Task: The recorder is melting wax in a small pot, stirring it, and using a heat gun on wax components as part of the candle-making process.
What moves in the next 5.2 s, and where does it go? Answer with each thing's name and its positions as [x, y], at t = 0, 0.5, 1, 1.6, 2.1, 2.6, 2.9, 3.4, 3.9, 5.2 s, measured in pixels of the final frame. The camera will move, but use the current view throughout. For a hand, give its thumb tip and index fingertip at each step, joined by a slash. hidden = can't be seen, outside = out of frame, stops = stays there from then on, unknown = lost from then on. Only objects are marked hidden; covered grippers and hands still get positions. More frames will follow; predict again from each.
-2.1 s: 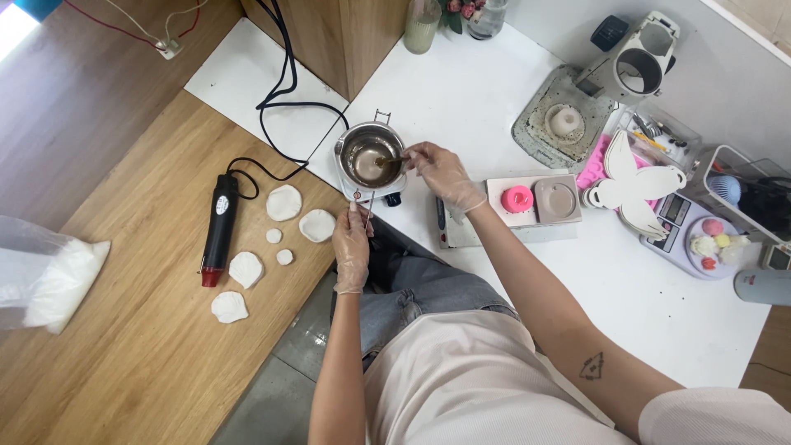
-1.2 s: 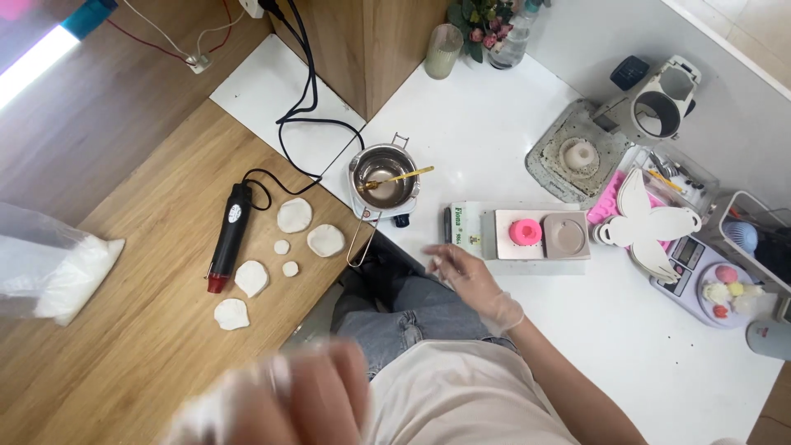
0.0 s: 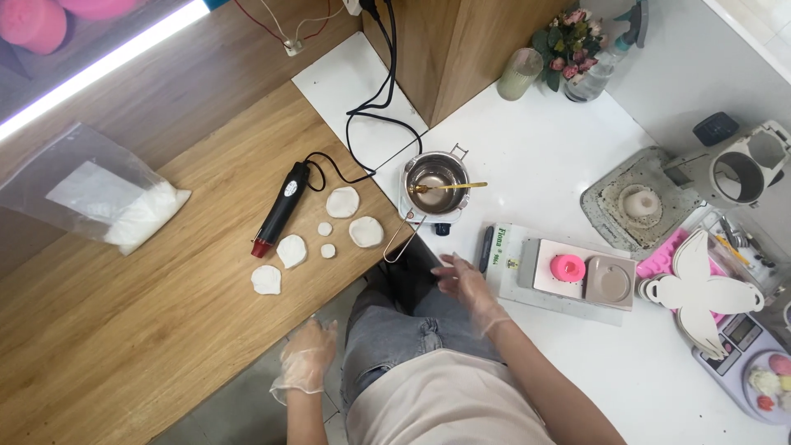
small round white wax piece: [328, 251] [328, 251] [328, 251] [328, 251] [328, 251] [328, 251] [328, 251] [323, 258] [342, 258] [441, 238]
left hand: [333, 323]/[316, 332] [328, 309]/[313, 309] [291, 277]/[275, 285] [298, 251]/[273, 253] [311, 252]/[292, 257] [315, 265]/[289, 267] [329, 267]/[301, 261] [332, 265]/[310, 261] [336, 274]/[333, 258] [434, 243]/[434, 244]
right hand: [457, 255]/[440, 259] [442, 228]/[428, 228] [444, 229]/[436, 231] [449, 285]/[441, 284] [459, 287]/[449, 287] [454, 297]/[444, 298] [462, 303]/[450, 303] [455, 297]/[443, 297] [462, 286]/[445, 291] [456, 226]/[448, 237]

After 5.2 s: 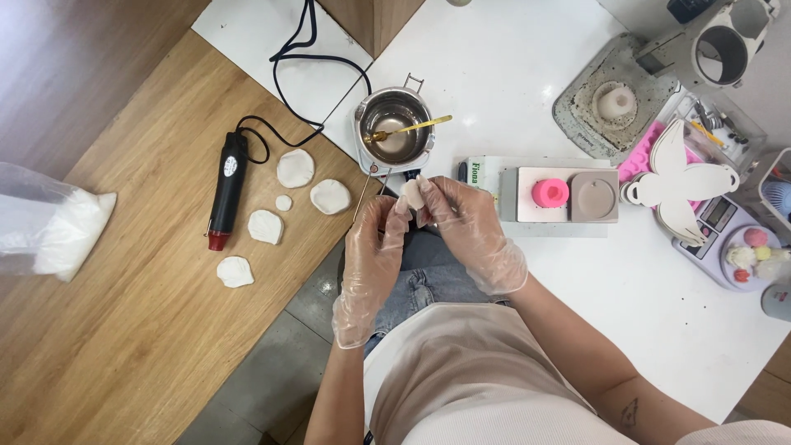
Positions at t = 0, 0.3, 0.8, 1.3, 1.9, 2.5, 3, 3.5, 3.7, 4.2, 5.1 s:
black heat gun with red nozzle: [229, 189] [229, 189] [229, 189] [229, 189] [248, 185] [268, 210] [346, 213] [417, 151] [406, 168] stops
small round white wax piece: [413, 194] [409, 197] [431, 221] [372, 243] [312, 255] [259, 266] [362, 333] [282, 303] [286, 298] [292, 305] [285, 313]
left hand: [402, 210]/[404, 210] [403, 198]/[406, 200] [416, 223]/[429, 230] [345, 257]/[362, 259] [250, 223]/[247, 220] [238, 264]/[256, 270] [356, 336]/[342, 325] [269, 309]/[290, 306] [279, 307]/[298, 301] [294, 306]/[308, 312] [297, 302]/[306, 308]
right hand: [423, 186]/[417, 199] [420, 187]/[416, 197] [444, 203]/[445, 220] [399, 238]/[394, 252] [362, 261]/[356, 272] [356, 225]/[331, 209] [329, 164]/[293, 168] [488, 79]/[435, 90] [468, 111]/[422, 114] [444, 125]/[410, 123] [436, 128]/[406, 125]

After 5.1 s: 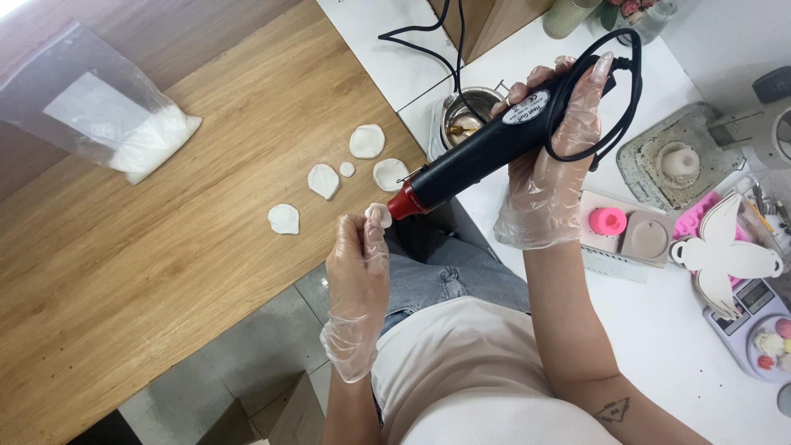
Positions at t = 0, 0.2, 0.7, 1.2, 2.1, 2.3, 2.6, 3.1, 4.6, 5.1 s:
black heat gun with red nozzle: [496, 143] [495, 143] [495, 142] [488, 143] [452, 150] [415, 155] [384, 166] [370, 177] [354, 144] [323, 108]
small round white wax piece: [379, 216] [379, 216] [380, 216] [382, 216] [354, 211] [349, 215] [339, 221] [339, 221] [339, 221] [339, 209]
left hand: [378, 220]/[380, 231] [377, 221]/[379, 232] [377, 220]/[379, 230] [381, 218]/[383, 231] [349, 209]/[350, 212] [353, 211]/[346, 218] [326, 234]/[320, 237] [334, 232]/[332, 221] [339, 242]/[318, 231] [347, 215]/[329, 211]
right hand: [602, 69]/[559, 71] [603, 71]/[557, 73] [601, 74]/[557, 75] [588, 79]/[548, 74] [495, 106]/[491, 99] [418, 124]/[430, 112] [366, 138]/[377, 126] [356, 158]/[371, 144] [399, 97]/[385, 112] [382, 103]/[368, 104]

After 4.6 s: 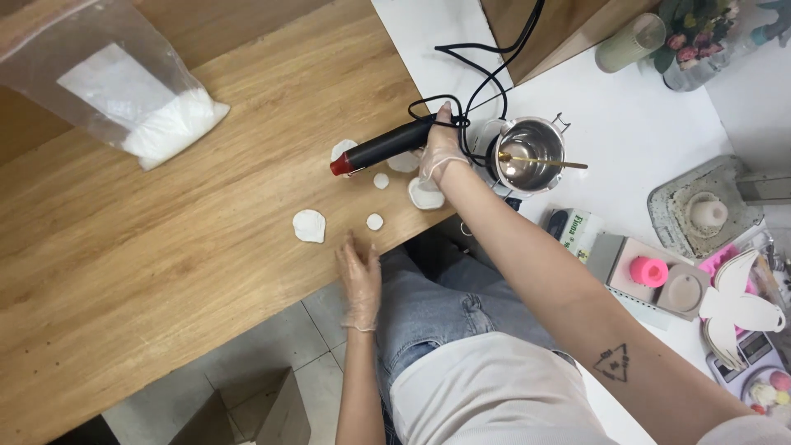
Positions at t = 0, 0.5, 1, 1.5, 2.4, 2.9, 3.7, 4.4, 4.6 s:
gold spoon: [544, 162] [544, 162] [544, 162] [544, 162] [577, 153] [557, 157] [552, 159] [568, 158] [578, 150]
black heat gun with red nozzle: [391, 145] [364, 103] [382, 76] stops
small round white wax piece: [374, 222] [376, 213] [387, 220] [453, 177] [506, 147] [485, 151] [491, 150] [517, 147] [530, 143]
left hand: [372, 247]/[350, 233] [381, 219]/[363, 213] [380, 224]/[375, 220] [441, 186]/[437, 176] [497, 151]/[491, 132] [474, 152]/[471, 150] [488, 148]/[484, 133] [512, 160]/[515, 131] [525, 158]/[528, 129]
right hand: [447, 104]/[427, 117] [427, 107]/[411, 105] [432, 112]/[410, 107] [598, 160]/[597, 163] [605, 157]/[588, 155] [589, 154]/[570, 156] [595, 161]/[575, 163] [612, 161]/[589, 162] [628, 152]/[602, 156]

